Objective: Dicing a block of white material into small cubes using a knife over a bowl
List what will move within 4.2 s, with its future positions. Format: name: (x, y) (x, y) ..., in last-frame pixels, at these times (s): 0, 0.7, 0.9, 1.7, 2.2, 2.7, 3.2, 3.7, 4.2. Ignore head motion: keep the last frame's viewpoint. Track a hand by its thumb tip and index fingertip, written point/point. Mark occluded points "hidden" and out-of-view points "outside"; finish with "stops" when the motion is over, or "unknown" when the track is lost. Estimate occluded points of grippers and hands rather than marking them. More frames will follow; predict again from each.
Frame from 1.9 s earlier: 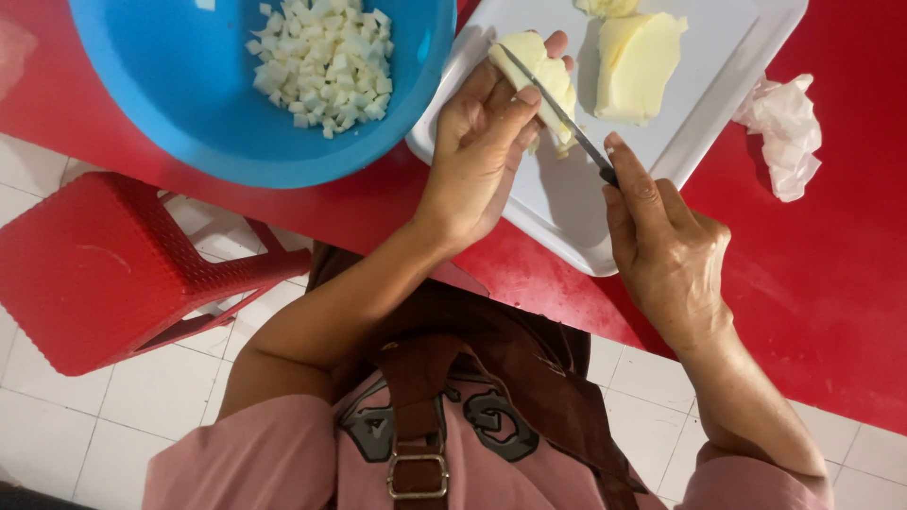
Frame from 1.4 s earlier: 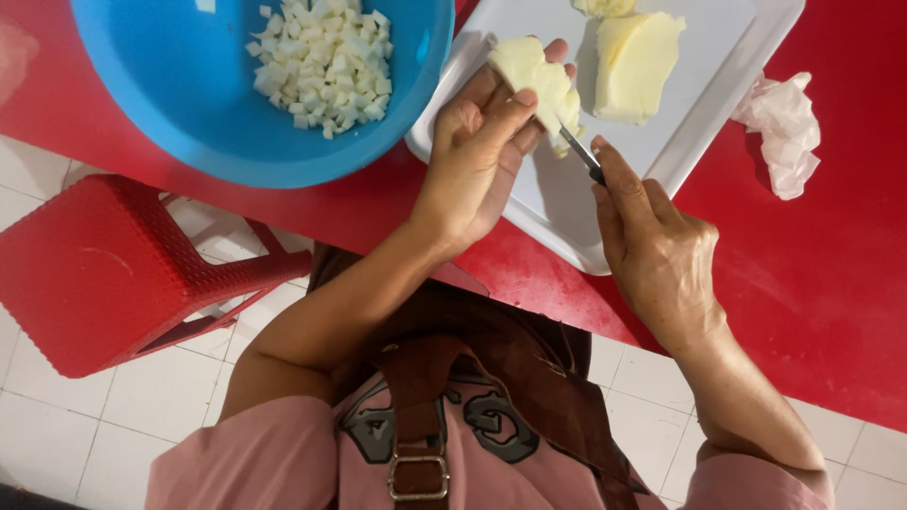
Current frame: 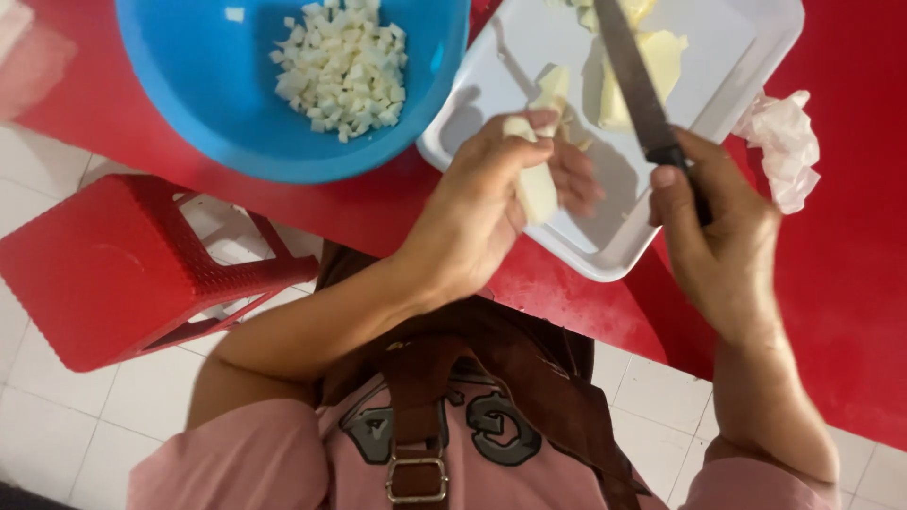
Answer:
black-handled knife: (648, 113) (431, 37) (390, 41) (367, 58) (372, 63) (394, 48) (432, 68) (408, 72) (396, 68)
white food slice: (531, 173) (298, 3) outside outside outside outside (265, 49) (244, 53) (243, 35)
left hand: (533, 137)/(559, 121) outside (295, 8)/outside (280, 16)/outside (271, 14)/outside outside (234, 8)/(308, 8) outside/(293, 4) outside
right hand: (663, 174)/(662, 132) (480, 103)/(467, 43) (444, 112)/(430, 47) (430, 120)/(402, 57) (423, 131)/(404, 64) (442, 122)/(436, 51) (489, 116)/(468, 59) (464, 115)/(436, 59) (448, 117)/(426, 52)

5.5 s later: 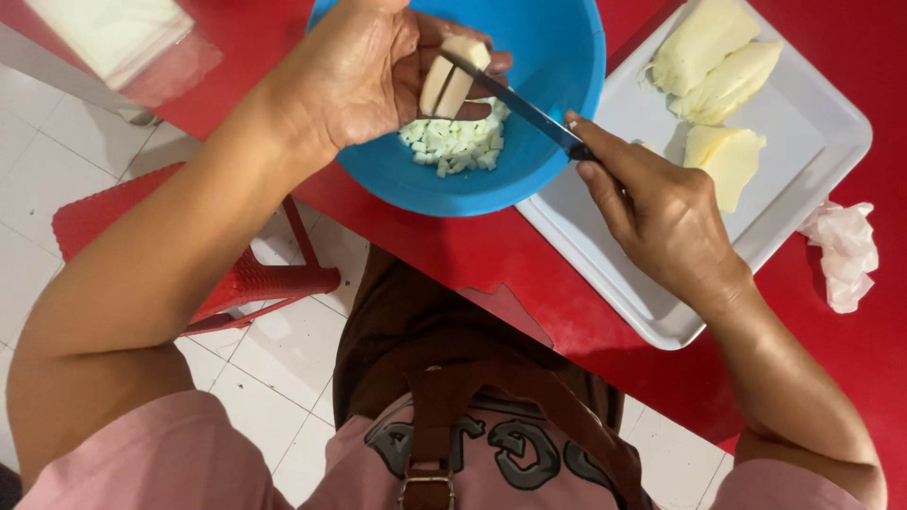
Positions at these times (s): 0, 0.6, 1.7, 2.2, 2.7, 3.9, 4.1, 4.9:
black-handled knife: (546, 125) (547, 134) (540, 133) (554, 111) (671, 124) (872, 178) (801, 150) (563, 127)
small white food chunk: hidden hidden hidden hidden (646, 240) (688, 224) (654, 143) (480, 43)
left hand: outside/(485, 50) outside/(488, 34) outside/(494, 40) outside/(495, 2) unknown
right hand: (584, 174)/(580, 119) (586, 173)/(579, 124) (579, 173)/(570, 123) (596, 165)/(583, 112) (696, 171)/(700, 122) (878, 182)/(841, 191) (805, 201)/(807, 149) (595, 174)/(600, 126)

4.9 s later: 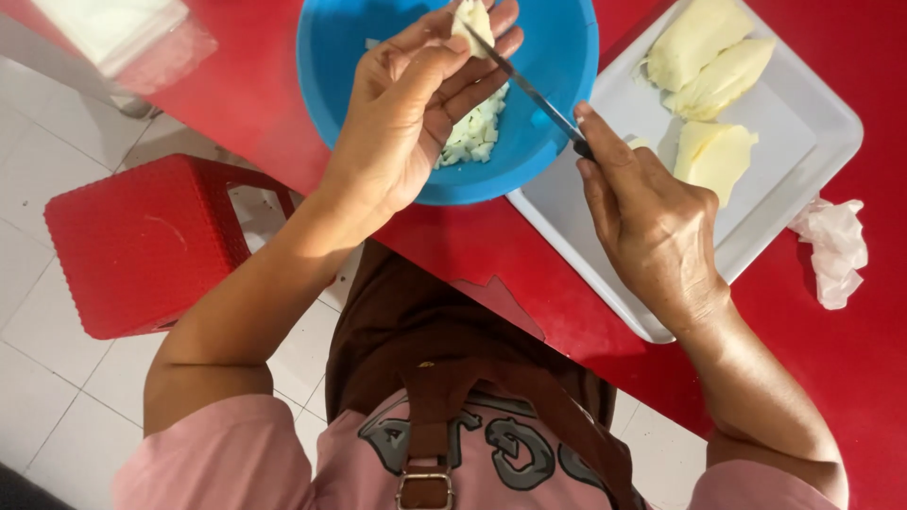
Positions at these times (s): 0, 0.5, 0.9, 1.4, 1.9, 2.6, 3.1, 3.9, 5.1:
black-handled knife: (556, 116) (542, 115) (549, 118) (552, 127) (545, 122) (539, 127) (552, 112) (549, 117) (695, 127)
small white food chunk: (472, 28) (458, 40) (462, 49) (450, 59) (464, 56) (456, 54) (436, 54) (442, 47) hidden
left hand: (466, 47)/(491, 3) (455, 49)/(474, 2) (456, 45)/(469, 20) (442, 65)/(447, 34) (455, 68)/(463, 36) (449, 62)/(456, 27) (429, 52)/outside (436, 47)/(433, 11) unknown
right hand: (587, 164)/(592, 115) (577, 170)/(569, 118) (587, 172)/(565, 135) (593, 169)/(590, 128) (584, 168)/(580, 119) (580, 177)/(573, 127) (583, 172)/(584, 115) (585, 180)/(586, 123) (712, 160)/(691, 120)

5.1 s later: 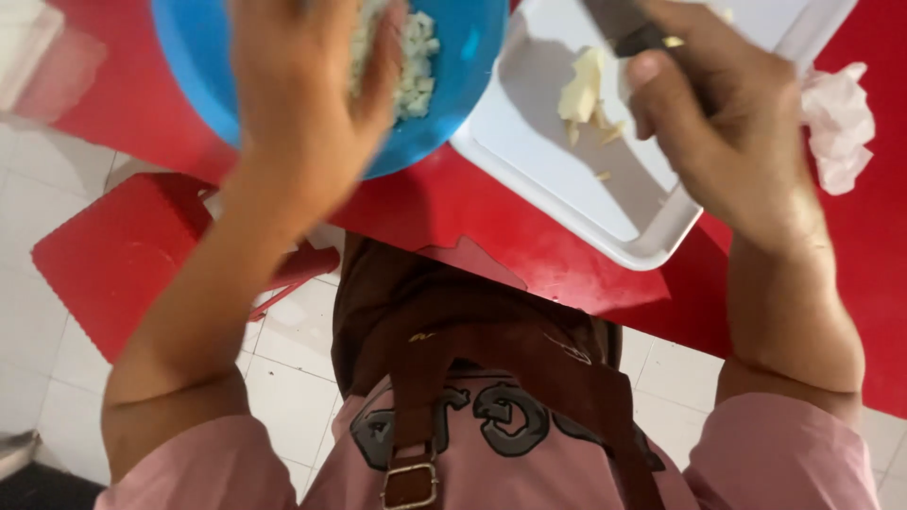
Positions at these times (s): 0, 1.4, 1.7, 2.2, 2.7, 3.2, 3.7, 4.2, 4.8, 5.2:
black-handled knife: (621, 21) outside (689, 12) (442, 51) (490, 55) (598, 94) (649, 122) (689, 106) (486, 84) (443, 67)
white food slice: (581, 85) (637, 104) outside outside outside (542, 4) (578, 77) (571, 97) (392, 4) outside
white food offcut: hidden hidden hidden hidden hidden hidden (613, 41) (619, 76) stops
right hand: (645, 59)/(619, 13) (844, 44)/outside (714, 100)/(734, 21) (506, 118)/(483, 48) (550, 112)/(533, 54) (630, 149)/(637, 91) (675, 182)/(655, 152) (703, 171)/(694, 131) (542, 145)/(531, 82) (502, 122)/(480, 63)

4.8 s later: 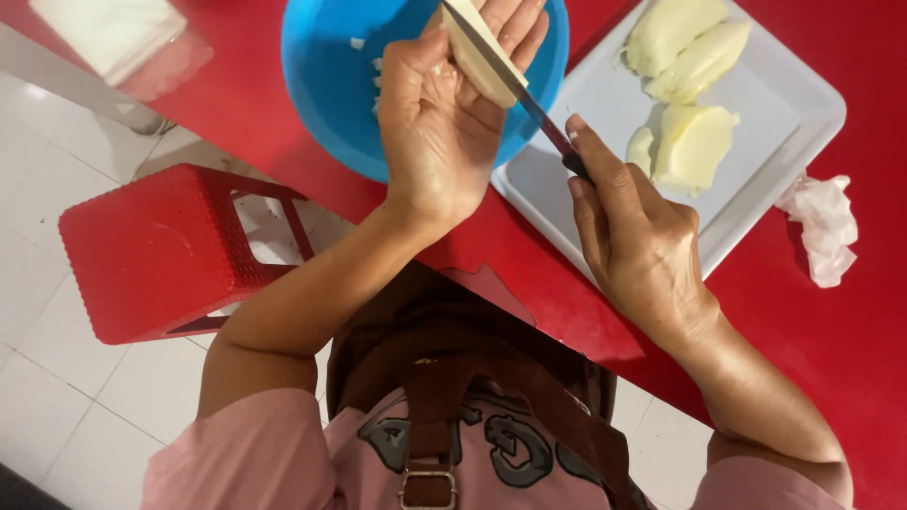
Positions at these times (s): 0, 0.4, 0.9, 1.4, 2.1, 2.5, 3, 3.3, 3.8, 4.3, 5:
black-handled knife: (546, 125) (511, 108) (511, 86) (529, 93) (515, 85) (517, 87) (507, 79) (513, 70) (506, 85) stops
white food slice: (482, 54) (448, 38) (441, 36) (402, 72) (400, 73) (396, 61) (401, 55) (393, 53) (407, 62) stops
left hand: (439, 38)/outside (382, 15)/outside (443, 33)/outside outside/(475, 64) outside/(478, 54) outside/(462, 43) outside/(462, 35) outside/(465, 20) outside/(457, 13) outside/(454, 0) outside
right hand: (582, 182)/(584, 129) (548, 161)/(543, 109) (544, 158)/(540, 106) (572, 129)/(564, 86) (560, 113)/(548, 72) (565, 120)/(551, 78) (550, 124)/(538, 74) (557, 117)/(549, 69) (553, 119)/(540, 75) (555, 131)/(544, 83) (555, 129)/(543, 83)

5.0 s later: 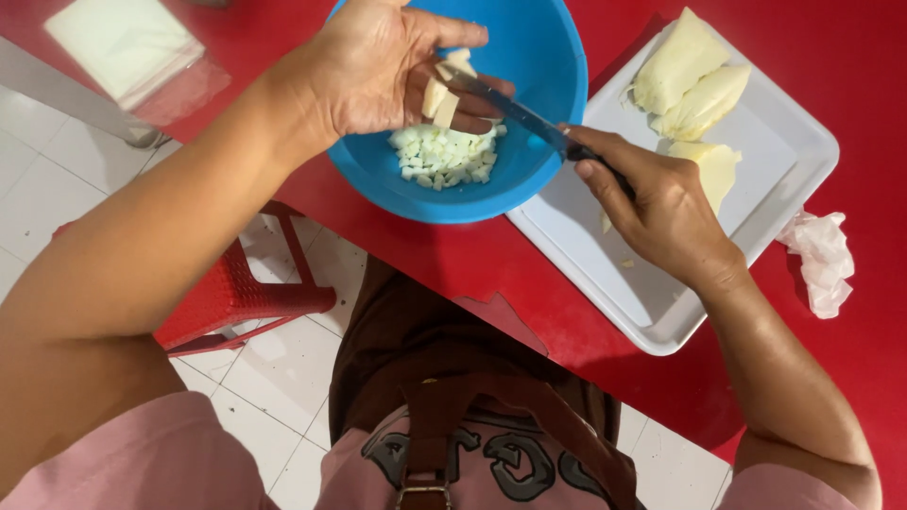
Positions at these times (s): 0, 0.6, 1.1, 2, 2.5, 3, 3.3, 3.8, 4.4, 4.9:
black-handled knife: (539, 126) (546, 129) (532, 133) (538, 137) (556, 112) (640, 124) (760, 171) (839, 195) stops
white food slice: (441, 99) (439, 97) (445, 96) (448, 90) (436, 69) hidden hidden hidden hidden hidden
left hand: outside/(485, 34) outside/(488, 15) outside/(493, 19) outside/(496, 19) (460, 67)/(454, 67) (464, 122)/(463, 99) (649, 279)/(648, 265) (609, 192)/(678, 158) (625, 209)/(640, 184) (620, 210)/(634, 201)
right hand: (582, 172)/(570, 128) (590, 171)/(582, 128) (579, 171)/(564, 129) (580, 172)/(566, 130) (597, 159)/(581, 128) (662, 157)/(646, 130) (775, 192)/(763, 160) (853, 229)/(823, 198) (852, 222)/(832, 186) (845, 219)/(827, 189)

